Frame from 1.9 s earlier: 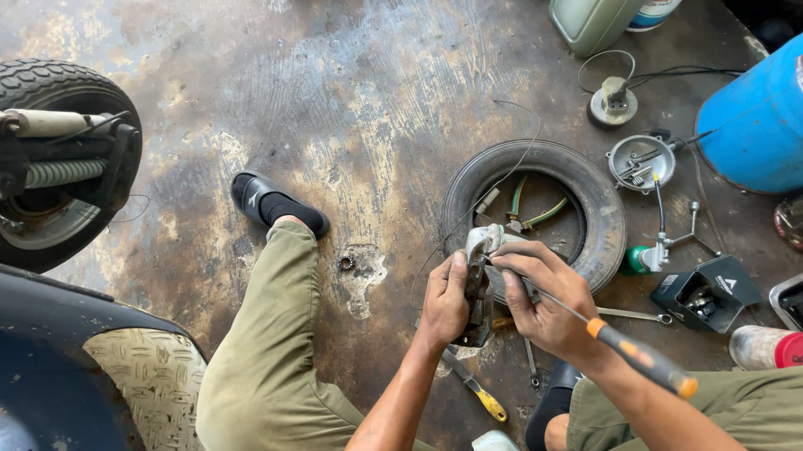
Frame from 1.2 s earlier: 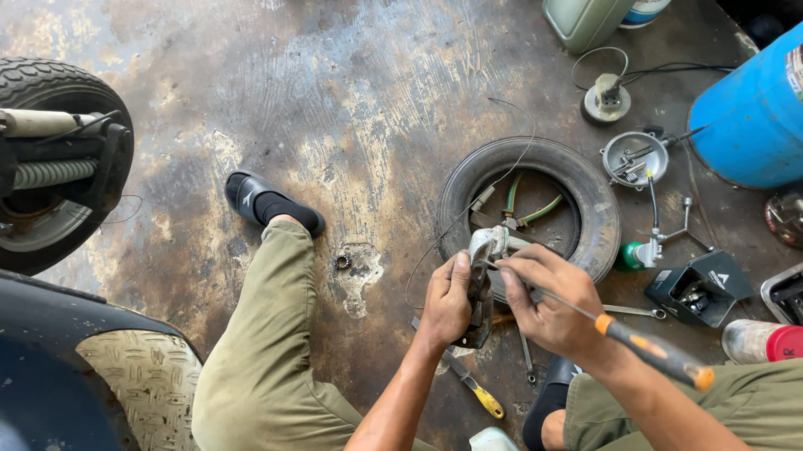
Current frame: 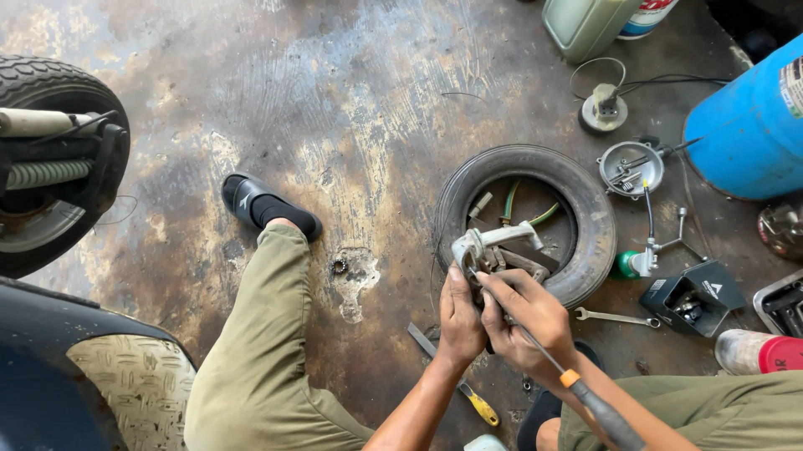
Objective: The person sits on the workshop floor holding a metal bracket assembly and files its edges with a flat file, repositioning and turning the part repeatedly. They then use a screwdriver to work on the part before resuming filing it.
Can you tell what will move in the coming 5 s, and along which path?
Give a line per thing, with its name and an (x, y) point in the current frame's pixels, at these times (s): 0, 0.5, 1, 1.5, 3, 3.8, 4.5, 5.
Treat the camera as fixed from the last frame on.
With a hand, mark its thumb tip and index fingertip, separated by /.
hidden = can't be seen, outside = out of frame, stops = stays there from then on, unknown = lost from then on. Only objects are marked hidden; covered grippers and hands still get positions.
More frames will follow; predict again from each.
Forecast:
metal bracket assembly with lever and cable: (482, 272) (481, 279) (480, 278) (480, 277) (485, 289) (470, 272) stops
screwdriver with gray and orange handle: (568, 377) (577, 374) (580, 373) (575, 388) (611, 366) (578, 354) (555, 344) (551, 344)
left hand: (456, 274)/(482, 253) (458, 274)/(486, 254) (456, 276)/(485, 257) (453, 275)/(482, 254) (449, 269)/(484, 273) (434, 254)/(468, 254) (434, 252)/(467, 250) unknown
right hand: (488, 299)/(482, 277) (491, 295)/(487, 274) (490, 300)/(485, 276) (490, 305)/(482, 284) (524, 302)/(518, 284) (490, 302)/(481, 278) (482, 284)/(473, 276) (477, 285)/(467, 277)

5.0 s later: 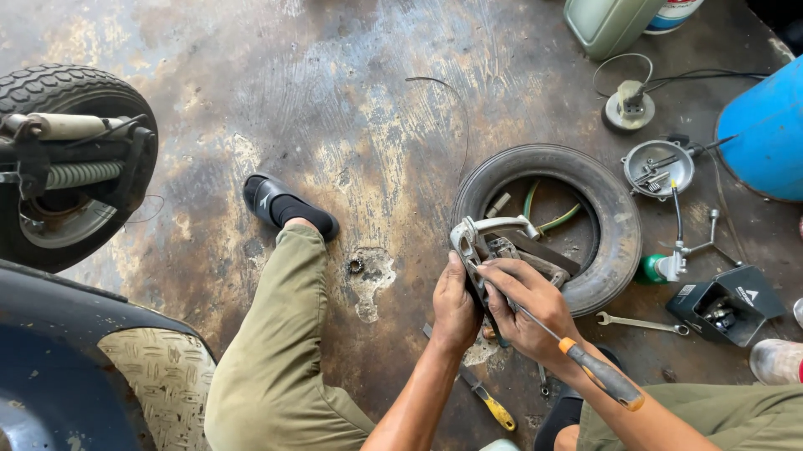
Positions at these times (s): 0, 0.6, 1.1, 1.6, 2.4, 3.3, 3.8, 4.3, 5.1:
metal bracket assembly with lever and cable: (482, 273) (483, 275) (484, 275) (486, 274) (486, 274) (491, 275) (491, 277) (493, 281) (494, 284)
screwdriver with gray and orange handle: (566, 345) (567, 348) (569, 349) (568, 346) (565, 350) (577, 344) (578, 333) (578, 308) (581, 302)
right hand: (491, 284)/(481, 276) (489, 284)/(480, 276) (496, 285)/(485, 276) (496, 282)/(486, 273) (494, 283)/(485, 273) (501, 289)/(495, 270) (498, 277)/(490, 271) (500, 267)/(490, 267) (501, 268)/(489, 269)

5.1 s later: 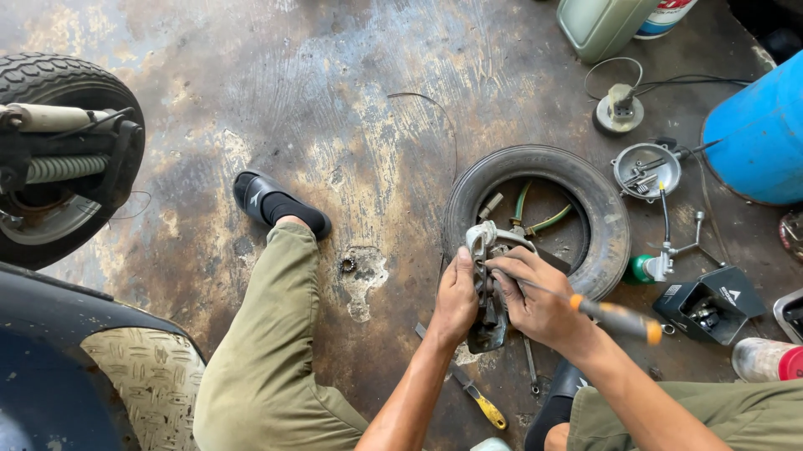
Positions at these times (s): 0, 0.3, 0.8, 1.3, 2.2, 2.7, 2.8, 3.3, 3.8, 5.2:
metal bracket assembly with lever and cable: (487, 283) (485, 285) (491, 287) (488, 284) (490, 263) (469, 227) (467, 222) (472, 241) (479, 262) (479, 259)
screwdriver with gray and orange handle: (575, 302) (573, 290) (577, 296) (580, 301) (580, 277) (667, 259) (671, 264) (679, 283) (601, 286) (588, 282)
left hand: (462, 249)/(492, 263) (473, 250)/(490, 246) (475, 244)/(498, 268) (473, 241)/(496, 267) (476, 249)/(493, 260) (480, 239)/(473, 223) (483, 236)/(471, 220) (468, 238)/(480, 233) (465, 243)/(485, 250) (464, 239)/(484, 243)
right hand: (495, 267)/(483, 268) (499, 266)/(492, 267) (499, 268)/(488, 266) (496, 266)/(484, 260) (495, 267)/(489, 268) (543, 239)/(529, 244) (546, 240)/(532, 242) (555, 248)/(538, 249) (501, 263)/(500, 263) (503, 267)/(501, 271)

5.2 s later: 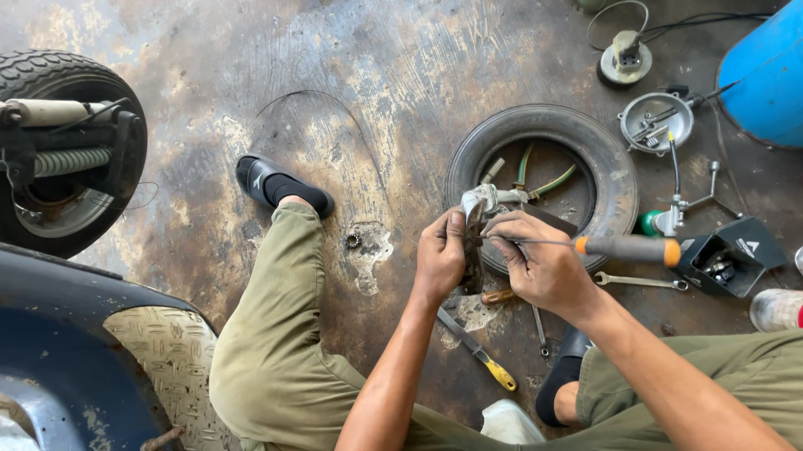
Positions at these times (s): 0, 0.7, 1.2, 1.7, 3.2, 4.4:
metal bracket assembly with lever and cable: (474, 232) (473, 235) (467, 231) (449, 218) (450, 228) (451, 226)
screwdriver with gray and orange handle: (580, 244) (572, 239) (580, 282) (553, 311) (538, 333) (587, 330)
left hand: (456, 213)/(479, 215) (455, 216)/(476, 214) (428, 213)/(466, 229) (410, 220)/(452, 215) (409, 223)/(436, 233) (404, 224)/(436, 227)
right hand: (492, 237)/(491, 241) (487, 239)/(486, 243) (491, 246)/(485, 238) (468, 254)/(469, 240) (463, 267)/(473, 268) (500, 260)/(510, 258)

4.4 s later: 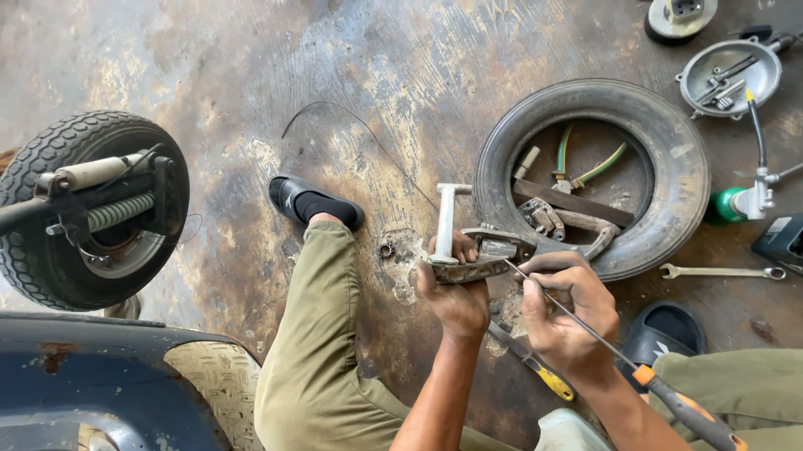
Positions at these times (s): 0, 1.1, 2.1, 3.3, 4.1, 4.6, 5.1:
screwdriver with gray and orange handle: (639, 372) (588, 357) (585, 347) (634, 359) (599, 353) (607, 362) (590, 363)
left hand: (418, 258)/(454, 256) (430, 261)/(453, 242) (425, 253)/(454, 245) (424, 255)/(450, 238) (430, 253)/(460, 245) (420, 252)/(444, 234) (421, 257)/(447, 253)
right hand: (526, 289)/(537, 288) (486, 296)/(503, 298) (480, 291)/(492, 288) (529, 277)/(549, 283) (490, 293)/(498, 286) (493, 298)/(509, 298) (487, 296)/(498, 293)

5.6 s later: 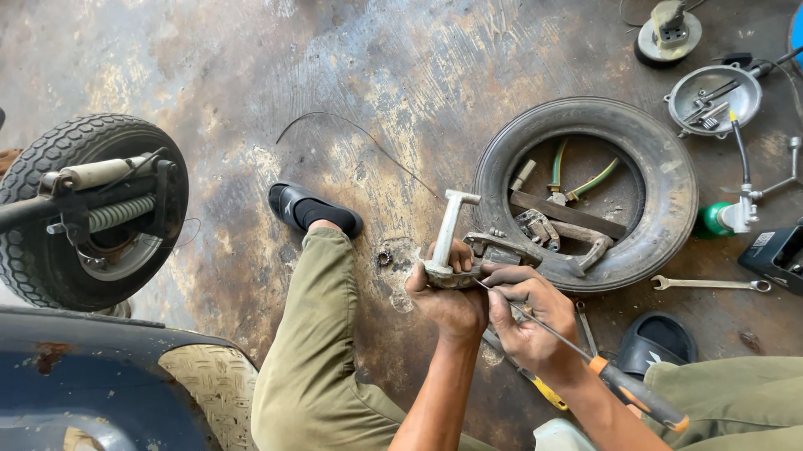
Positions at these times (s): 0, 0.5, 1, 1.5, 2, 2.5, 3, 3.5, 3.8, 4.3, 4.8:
screwdriver with gray and orange handle: (593, 362) (603, 349) (607, 331) (597, 327) (600, 316) (597, 312) (599, 317) (648, 331) (665, 335) (642, 353) (610, 354)
left hand: (419, 263)/(445, 262) (419, 262)/(450, 265) (423, 255)/(449, 264) (421, 257)/(449, 265) (412, 255)/(449, 268) (414, 253)/(450, 265) (417, 250)/(449, 264) (425, 253)/(451, 237) (431, 263)/(454, 239) (432, 260)/(457, 240) (435, 255)/(463, 251)
right hand: (488, 302)/(499, 299) (491, 306)/(494, 299) (494, 305)/(497, 299) (488, 298)/(491, 292) (489, 288)/(492, 295) (488, 285)/(489, 294) (492, 282)/(489, 291) (524, 281)/(526, 281) (549, 267)/(551, 265) (521, 289)/(531, 284) (494, 304)/(498, 291)

